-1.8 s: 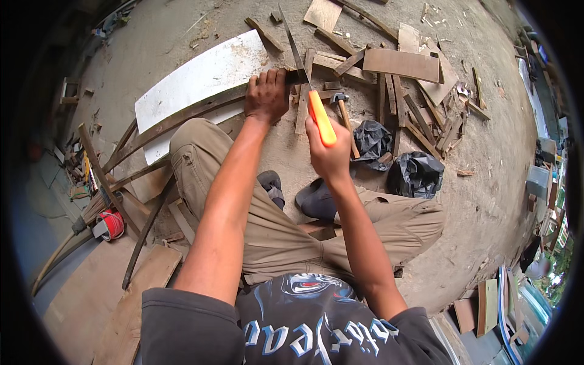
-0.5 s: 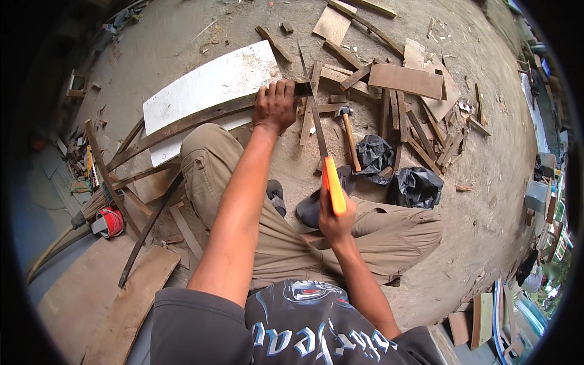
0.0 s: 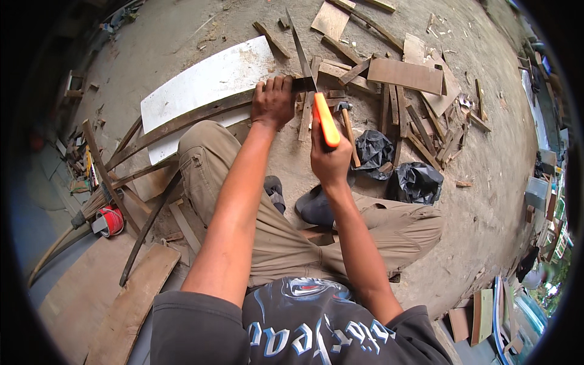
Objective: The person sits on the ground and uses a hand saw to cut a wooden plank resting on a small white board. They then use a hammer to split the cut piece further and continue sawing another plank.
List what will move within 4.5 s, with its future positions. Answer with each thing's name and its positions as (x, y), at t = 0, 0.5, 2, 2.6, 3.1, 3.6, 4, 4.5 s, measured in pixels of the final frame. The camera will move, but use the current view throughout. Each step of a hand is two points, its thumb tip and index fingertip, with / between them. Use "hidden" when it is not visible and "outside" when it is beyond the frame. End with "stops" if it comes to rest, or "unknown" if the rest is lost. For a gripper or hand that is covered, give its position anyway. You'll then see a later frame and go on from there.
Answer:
hand saw with orange handle: (316, 91) (317, 80) (320, 166) (326, 155) (332, 175) (330, 178) (315, 101) (316, 86)
right hand: (313, 125)/(316, 132) (313, 108)/(317, 120) (321, 201)/(323, 204) (325, 193)/(326, 193) (334, 220)/(335, 209) (333, 222)/(334, 215) (314, 142)/(318, 149) (318, 124)/(320, 133)

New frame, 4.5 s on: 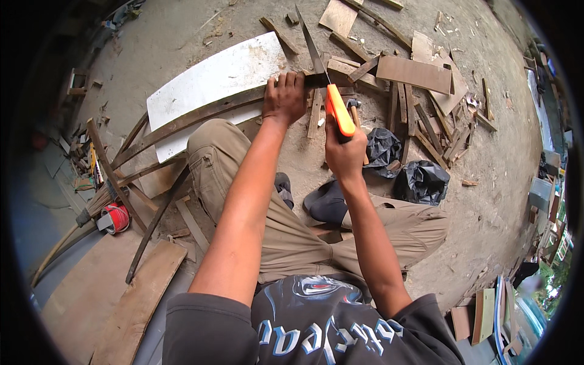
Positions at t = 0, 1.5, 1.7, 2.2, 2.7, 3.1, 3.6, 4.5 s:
hand saw with orange handle: (328, 84) (339, 128) (327, 89) (333, 79) (332, 98) (343, 180) (340, 176) (319, 84)
long dark wooden plank: (210, 109) (212, 110) (212, 111) (215, 108) (212, 114) (205, 117) (201, 119) (199, 116)
right hand: (329, 122)/(331, 132) (341, 169)/(339, 171) (329, 124)/(330, 136) (334, 113)/(336, 123) (333, 133)/(336, 145) (343, 216)/(345, 213) (338, 203)/(341, 201) (322, 122)/(327, 131)

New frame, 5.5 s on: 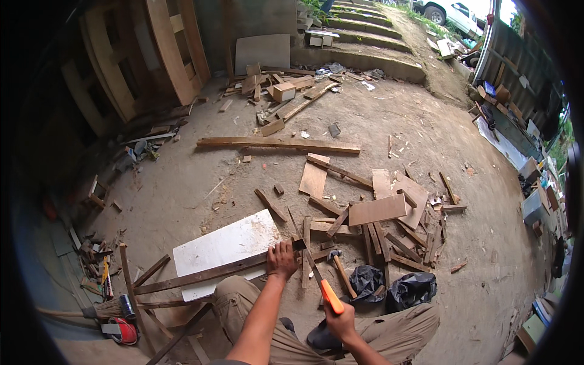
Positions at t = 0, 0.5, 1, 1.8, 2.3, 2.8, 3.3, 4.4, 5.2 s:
hand saw with orange handle: (320, 278) (325, 301) (328, 310) (304, 249) (307, 254) (311, 265) (339, 311) (394, 241) (436, 266)
long dark wooden plank: (222, 270) (218, 272) (220, 273) (219, 268) (219, 271) (217, 272) (219, 272) (245, 252) (355, 228)
left hand: (294, 253)/(288, 241) (294, 252)/(288, 242) (293, 253)/(286, 242) (291, 251)/(285, 241) (292, 250)/(288, 242) (294, 251)/(288, 241) (293, 253)/(288, 242) (367, 270)/(371, 245) (367, 269)/(380, 256)
right hand: (322, 301)/(326, 305) (330, 321)/(332, 324) (331, 331)/(333, 330) (305, 270)/(309, 275) (311, 282)/(315, 285) (317, 292)/(321, 293) (345, 339)/(347, 342) (399, 270)/(387, 274) (432, 272)/(427, 274)

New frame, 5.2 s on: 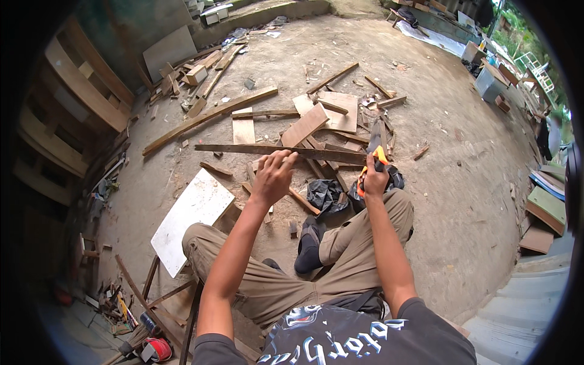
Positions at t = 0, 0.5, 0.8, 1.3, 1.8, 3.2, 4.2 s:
hand saw with orange handle: (377, 151) (373, 128) (353, 125) (352, 140) stops
claw hammer with wooden handle: (300, 198) (300, 198) (300, 198) (300, 198) (300, 198) (300, 198) (255, 133)
shorter brown wooden stick: (333, 78) (333, 78) (333, 78) (333, 78) (329, 81) (235, 139) (206, 154)
left hand: (291, 174)/(294, 156) (254, 183)/(250, 183) (257, 172)/(253, 174) (259, 142)/(257, 142) (261, 136)/(260, 134) (246, 142)/(245, 149) (230, 186)/(227, 198)
right hand: (368, 155)/(366, 160) (367, 133)/(378, 143) (346, 127)/(363, 136) (317, 127)/(322, 125) (306, 91)/(312, 90) (272, 185)/(272, 174) (260, 151)/(266, 139)

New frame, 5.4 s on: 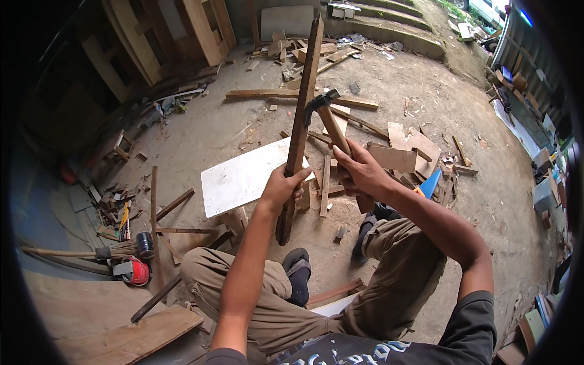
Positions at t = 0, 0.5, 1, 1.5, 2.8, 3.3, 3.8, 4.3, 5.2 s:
claw hammer with wooden handle: (336, 137) (351, 126) (349, 139) (342, 128) (341, 139) (342, 161) (349, 163) (344, 155) (335, 157)
shorter brown wooden stick: (300, 130) (315, 129) (323, 126) (310, 129) (311, 140) (321, 151) (329, 146) (316, 139) (313, 161)
left hand: (309, 169)/(304, 171) (299, 178)/(312, 197) (307, 171)/(320, 195) (308, 171)/(316, 191) (300, 174)/(317, 191) (313, 178)/(327, 196) (326, 184)/(332, 194) (310, 193)/(307, 196) (318, 203)/(300, 190)
right hand: (335, 151)/(333, 152) (350, 137)/(349, 141) (339, 146)/(344, 153) (338, 134)/(342, 144) (335, 144)/(339, 152) (333, 165)/(338, 171) (342, 167)/(344, 176) (341, 170)/(349, 170) (337, 169)/(338, 164)

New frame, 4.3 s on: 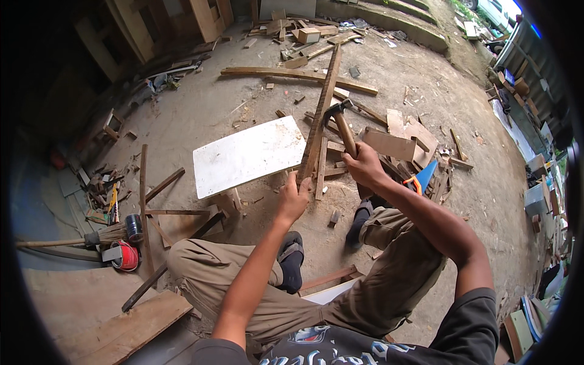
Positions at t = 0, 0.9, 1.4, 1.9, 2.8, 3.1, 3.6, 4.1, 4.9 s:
claw hammer with wooden handle: (348, 139) (337, 140) (334, 127) (364, 111) (344, 199) (348, 173) (335, 134) (341, 109) (339, 118)
shorter brown wooden stick: (318, 120) (313, 143) (300, 127) (332, 127) (304, 149) (311, 143) stops
left hand: (310, 176)/(305, 179) (316, 186)/(298, 172) (300, 178)/(296, 177) (328, 181)/(321, 179) (307, 179)/(306, 185) (314, 179)/(305, 186) (306, 192)/(303, 194) stops
right hand: (343, 154)/(351, 155) (337, 153)/(338, 148) (333, 138)/(336, 129) (366, 125)/(365, 113) (343, 198)/(340, 205) (344, 180)/(343, 179) (339, 131)/(344, 143) (342, 122)/(346, 133) (344, 127)/(349, 135)

